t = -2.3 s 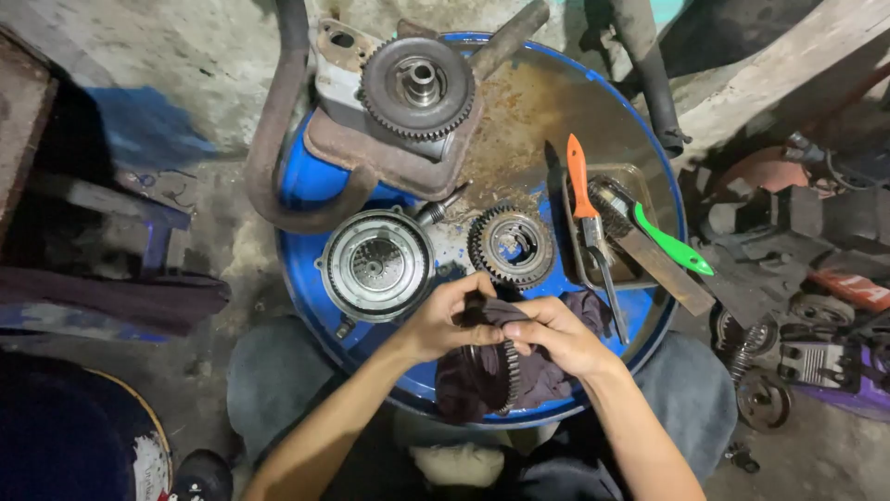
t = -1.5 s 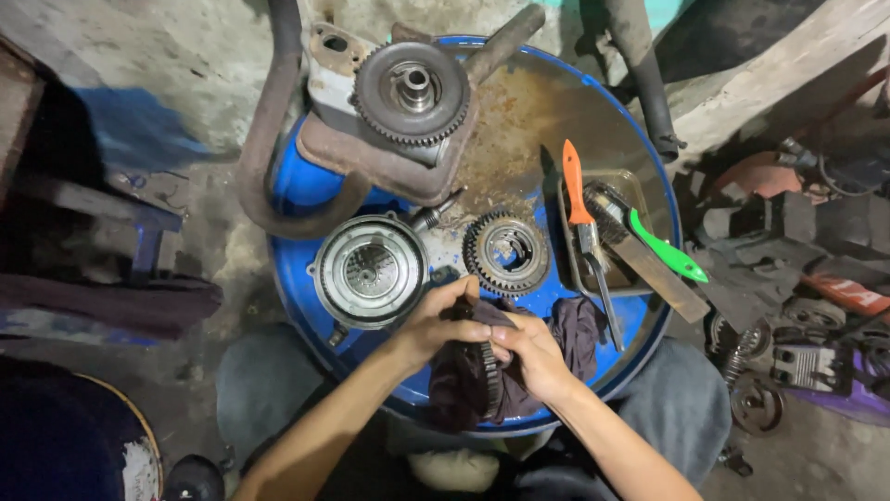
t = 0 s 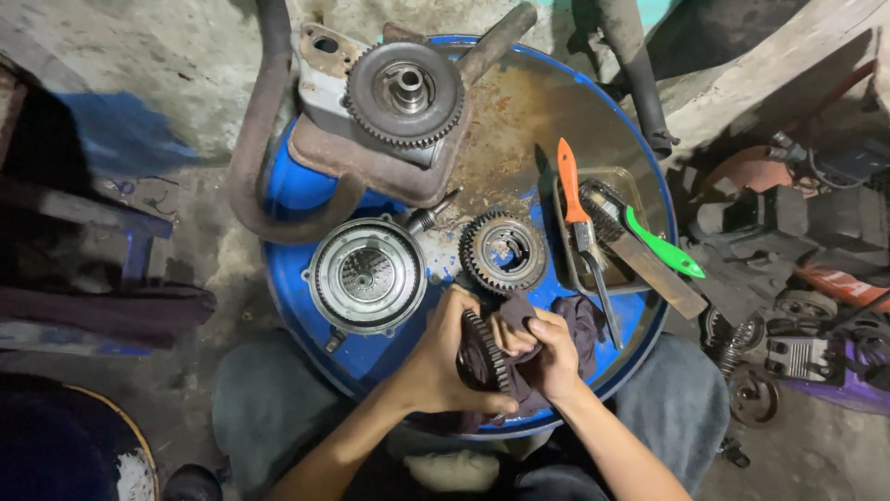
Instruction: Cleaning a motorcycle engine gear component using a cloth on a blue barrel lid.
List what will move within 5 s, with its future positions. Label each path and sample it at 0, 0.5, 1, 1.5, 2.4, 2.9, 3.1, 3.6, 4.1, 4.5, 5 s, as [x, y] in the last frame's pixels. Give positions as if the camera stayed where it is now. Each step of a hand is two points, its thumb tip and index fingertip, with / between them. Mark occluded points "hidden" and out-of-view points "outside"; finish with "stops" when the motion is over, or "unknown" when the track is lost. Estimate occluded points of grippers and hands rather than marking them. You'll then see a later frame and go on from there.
dark steel toothed gear: [484, 355] [490, 373] [496, 372] [496, 370] [496, 378] [497, 376] [498, 377] [497, 378] [496, 377] [488, 366] [488, 369]
dark purple cloth: [521, 359] [519, 369] [519, 381] [517, 381] [501, 369] [507, 368] [508, 368] [508, 371] [511, 380] [504, 355] [501, 356]
left hand: [515, 406]/[476, 322] [504, 425]/[489, 340] [512, 402]/[494, 333] [503, 376]/[489, 334] [490, 352]/[488, 331] [500, 347]/[489, 325] [503, 349]/[486, 328] [505, 348]/[487, 331] [507, 362]/[487, 329] [520, 392]/[488, 327] [517, 393]/[486, 337]
right hand: [529, 319]/[535, 346] [522, 335]/[516, 338] [508, 357]/[507, 348] [499, 348]/[499, 347] [497, 358]/[506, 344] [497, 351]/[507, 329] [494, 354]/[515, 333] [486, 355]/[523, 340] [488, 354]/[521, 341] [488, 349]/[511, 339] [494, 357]/[522, 340]

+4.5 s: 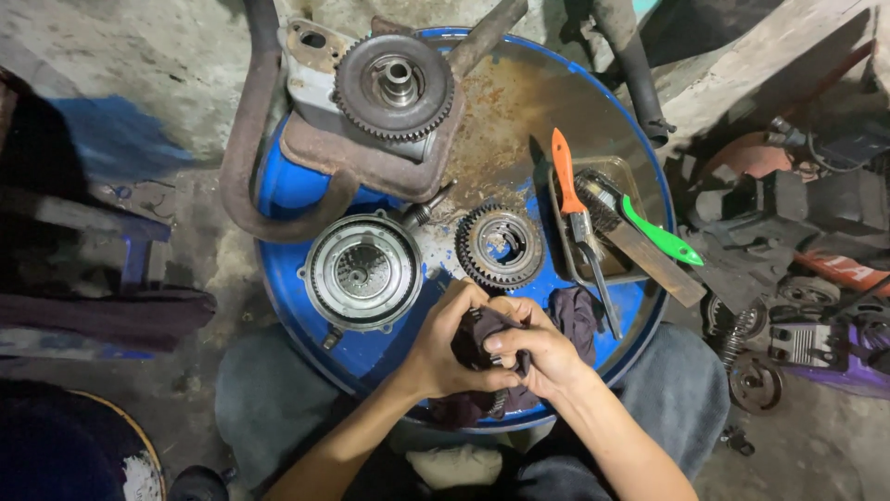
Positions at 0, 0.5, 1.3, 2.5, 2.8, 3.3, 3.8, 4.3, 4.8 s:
dark steel toothed gear: [484, 359] [485, 362] [488, 367] [484, 360] [489, 360] [490, 360] [487, 356] [486, 357] [468, 352]
dark purple cloth: [501, 348] [498, 349] [531, 361] [515, 374] [510, 382] [512, 375] [510, 380] [510, 381] [497, 382]
left hand: [517, 384]/[484, 320] [514, 385]/[482, 330] [508, 411]/[496, 317] [494, 387]/[494, 326] [489, 346]/[489, 315] stops
right hand: [485, 342]/[508, 332] [491, 350]/[519, 332] [531, 313]/[542, 303] [492, 356]/[504, 325] [497, 347]/[523, 295] [556, 315]/[536, 321] [499, 347]/[499, 339] [495, 340]/[490, 352] [477, 340]/[473, 337]

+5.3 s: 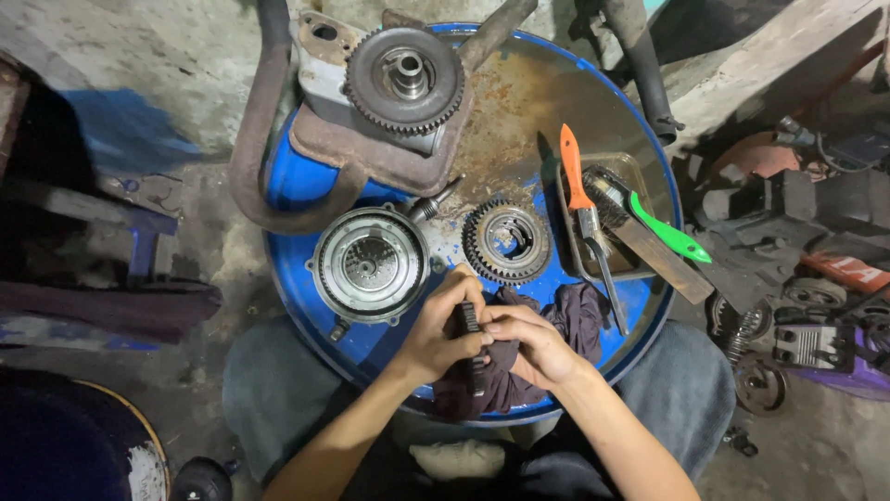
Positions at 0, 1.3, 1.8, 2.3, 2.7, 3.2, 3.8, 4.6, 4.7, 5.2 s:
left hand: [493, 336]/[472, 318] [483, 332]/[476, 311] [484, 326]/[471, 313] [482, 329]/[478, 312] [477, 326]/[462, 317] [462, 317]/[475, 312] [481, 320]/[467, 317] [467, 315]/[477, 312] [467, 315]/[478, 308] [476, 316]/[466, 318]
right hand: [485, 328]/[484, 332] [494, 323]/[503, 339] [504, 328]/[511, 338] [484, 324]/[493, 341] [478, 325]/[485, 341] [486, 317]/[494, 335] [482, 316]/[489, 334] [496, 316]/[498, 334] [490, 314]/[493, 337] [481, 314]/[477, 330]

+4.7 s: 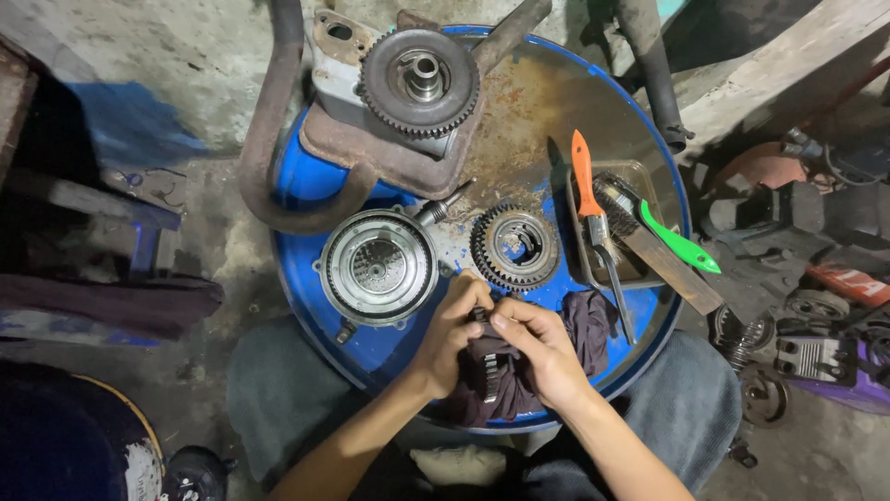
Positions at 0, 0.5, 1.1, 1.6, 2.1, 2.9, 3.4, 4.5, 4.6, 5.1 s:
left hand: [477, 321]/[487, 314] [486, 322]/[474, 323] [480, 318]/[489, 322] [489, 323]/[477, 325] [469, 317]/[487, 329] [490, 325]/[473, 333] [479, 319]/[487, 330] [457, 315]/[478, 336] [469, 312]/[478, 337] [491, 325]/[473, 336]
right hand: [500, 320]/[502, 344] [490, 320]/[486, 336] [498, 320]/[498, 344] [491, 320]/[494, 340] [499, 315]/[496, 339] [489, 322]/[494, 345] [498, 316]/[503, 344] [493, 320]/[511, 348] [487, 320]/[501, 345] [491, 322]/[501, 348]

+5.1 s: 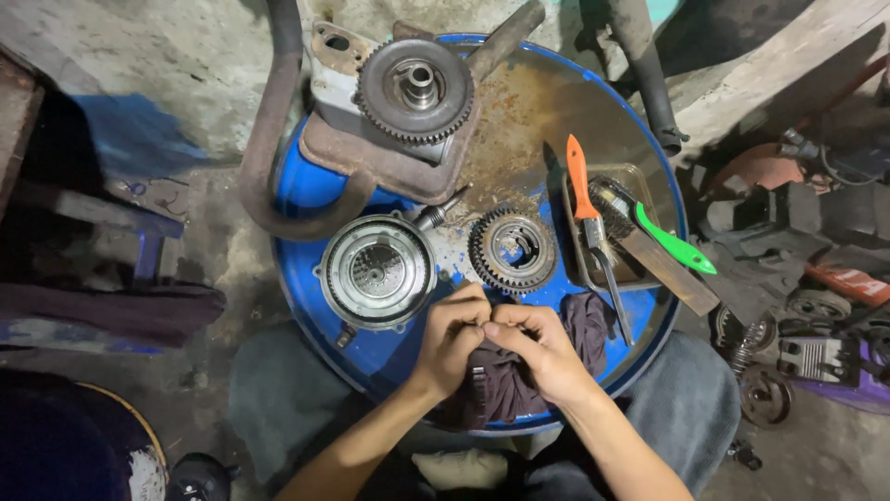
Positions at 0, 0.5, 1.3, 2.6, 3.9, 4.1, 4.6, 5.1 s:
dark steel toothed gear: [477, 372] [484, 368] [484, 376] [504, 366] [495, 360] stops
dark purple cloth: [503, 379] [521, 369] [530, 347] [519, 363] stops
left hand: [488, 326]/[471, 338] [490, 328]/[493, 335] [504, 422]/[487, 329] [500, 337]/[495, 317] [473, 326]/[476, 327] [473, 325]/[478, 327] [475, 323]/[467, 335] [471, 319]/[479, 325]
right hand: [489, 324]/[499, 349] [526, 317]/[514, 330] [542, 318]/[558, 275] [512, 331]/[533, 297] [509, 323]/[540, 321] [510, 324]/[541, 317] [507, 330]/[541, 330] [505, 326]/[539, 323]

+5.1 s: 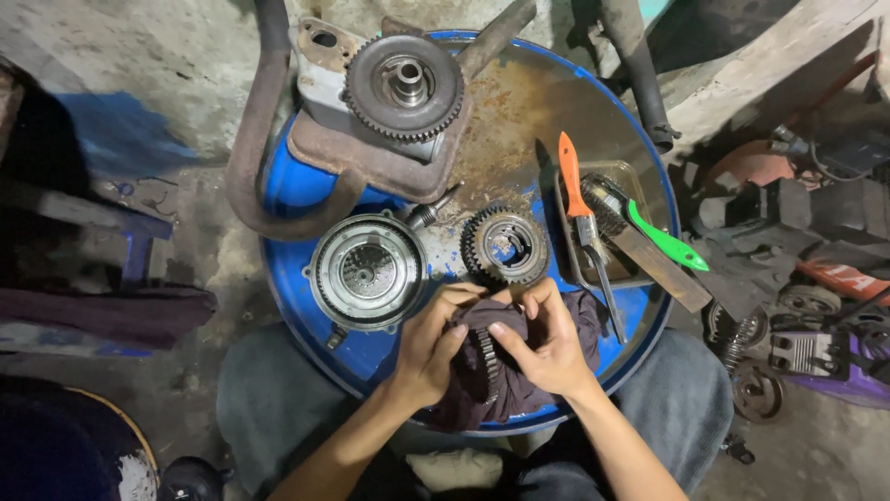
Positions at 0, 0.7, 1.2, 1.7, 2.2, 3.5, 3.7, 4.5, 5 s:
left hand: [461, 320]/[470, 327] [467, 317]/[456, 328] [478, 322]/[463, 311] [466, 311]/[463, 308] [477, 314]/[466, 315] [468, 321]/[455, 331] [469, 322]/[452, 334] [464, 315]/[446, 328] [470, 321]/[444, 335]

